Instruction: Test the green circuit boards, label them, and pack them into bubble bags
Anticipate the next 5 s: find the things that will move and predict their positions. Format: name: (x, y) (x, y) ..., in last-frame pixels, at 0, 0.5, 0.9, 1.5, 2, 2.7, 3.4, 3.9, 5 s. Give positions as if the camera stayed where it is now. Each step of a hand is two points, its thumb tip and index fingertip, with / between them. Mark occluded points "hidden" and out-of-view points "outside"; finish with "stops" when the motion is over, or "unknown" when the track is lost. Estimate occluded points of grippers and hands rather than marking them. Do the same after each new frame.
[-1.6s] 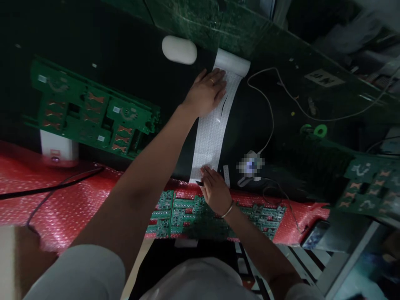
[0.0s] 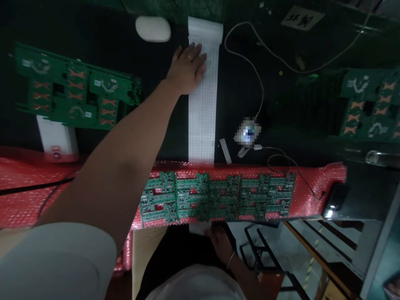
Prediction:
small metal cutter blade: hidden hidden hidden hidden hidden (216, 151) (218, 112) (212, 67) (210, 56)
left hand: (204, 66)/(205, 55) (202, 77)/(203, 65) (202, 89)/(203, 76) (202, 94)/(206, 78) (200, 84)/(204, 70) (199, 78)/(204, 61) (201, 77)/(205, 61) (200, 84)/(203, 60) (196, 73)/(203, 56)

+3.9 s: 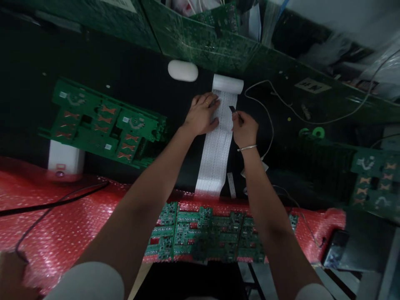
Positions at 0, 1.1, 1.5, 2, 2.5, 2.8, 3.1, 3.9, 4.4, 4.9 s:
small metal cutter blade: (233, 110) (231, 99) (226, 97) (224, 97) (224, 100) (224, 102) (224, 106) (222, 115) (222, 122) (221, 129)
left hand: (219, 121)/(225, 102) (217, 112)/(225, 99) (215, 107)/(222, 99) (218, 102)/(223, 97) stops
right hand: (234, 114)/(231, 116) (229, 97)/(229, 94) (226, 98)/(225, 96) (225, 98)/(224, 98) (223, 101)/(224, 100) (223, 104)/(224, 102) (223, 106)/(223, 105) (221, 115)/(222, 112) (220, 122)/(221, 120) (219, 129)/(220, 127)

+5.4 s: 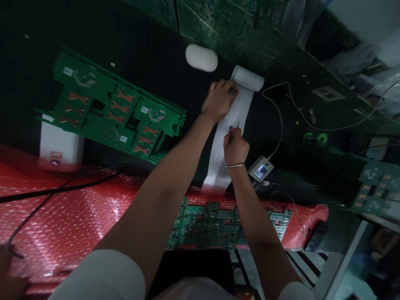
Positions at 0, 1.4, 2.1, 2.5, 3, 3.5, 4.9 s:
white label roll with unrolled strip: (227, 130) (229, 130) (230, 130) (230, 129) (230, 128) (230, 127) (233, 124)
small metal cutter blade: (231, 133) (226, 155) (223, 164) (222, 168) (221, 173) (220, 174) (224, 171)
left hand: (236, 96)/(241, 95) (244, 112)/(244, 93) (242, 114)/(247, 90) (242, 114)/(249, 92) (241, 112)/(241, 93) (241, 112)/(241, 92) (245, 106)/(244, 85)
right hand: (231, 134)/(231, 131) (225, 154)/(225, 151) (223, 164)/(223, 161) (222, 168)/(221, 167) (221, 173)/(220, 172) (221, 175)/(221, 172) (224, 172)/(222, 169)

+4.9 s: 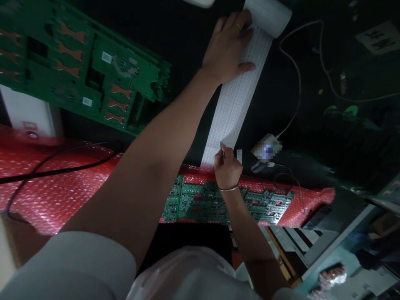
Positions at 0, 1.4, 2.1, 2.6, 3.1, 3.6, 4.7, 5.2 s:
white label roll with unrolled strip: (236, 93) (236, 94) (235, 96) (235, 98) (234, 97) (236, 95) (235, 100) (230, 104)
small metal cutter blade: (223, 150) (218, 162) (221, 156) (224, 151) (226, 160) (221, 160) (217, 152) (249, 99)
left hand: (253, 66)/(254, 32) (253, 67)/(254, 32) (253, 66)/(256, 34) (258, 55)/(268, 36) (251, 59)/(255, 33) (252, 61)/(254, 33) (253, 51)/(260, 40) (244, 57)/(254, 23)
right hand: (222, 151)/(221, 148) (218, 162)/(217, 159) (222, 156)/(219, 149) (226, 155)/(225, 146) (225, 161)/(225, 154) (221, 161)/(219, 156) (219, 153)/(214, 148) (250, 106)/(245, 103)

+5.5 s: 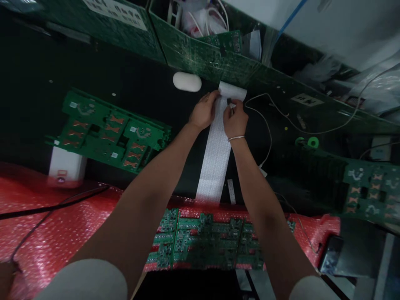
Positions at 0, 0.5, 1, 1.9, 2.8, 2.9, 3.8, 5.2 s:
small metal cutter blade: (230, 104) (224, 100) (223, 99) (223, 101) (222, 105) (222, 106) (221, 113) (218, 128)
left hand: (218, 104)/(223, 94) (217, 103)/(221, 95) (220, 105)/(227, 98) (220, 104)/(226, 101) stops
right hand: (229, 107)/(230, 102) (224, 102)/(225, 100) (223, 100)/(223, 100) (224, 103)/(224, 101) (223, 108)/(223, 107) (223, 109)/(223, 107) (221, 117)/(221, 114) (217, 131)/(219, 128)

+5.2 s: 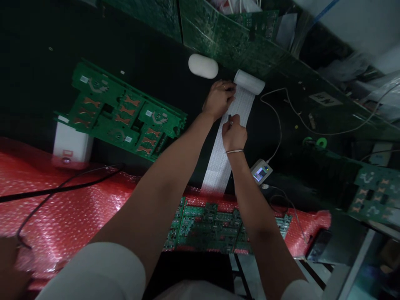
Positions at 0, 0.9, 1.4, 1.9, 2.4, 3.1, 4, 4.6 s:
white label roll with unrolled strip: (222, 137) (225, 131) (228, 127) (229, 128) (230, 128) (230, 128) (232, 126) (231, 125)
small metal cutter blade: (229, 120) (226, 130) (225, 136) (223, 141) (222, 147) (219, 156) (216, 167) (214, 173)
right hand: (229, 123)/(230, 120) (226, 134)/(227, 131) (224, 140)/(226, 136) (222, 145)/(224, 142) (220, 152)/(222, 148) (218, 160)/(220, 157) (215, 171)/(216, 168) (213, 178)/(214, 175)

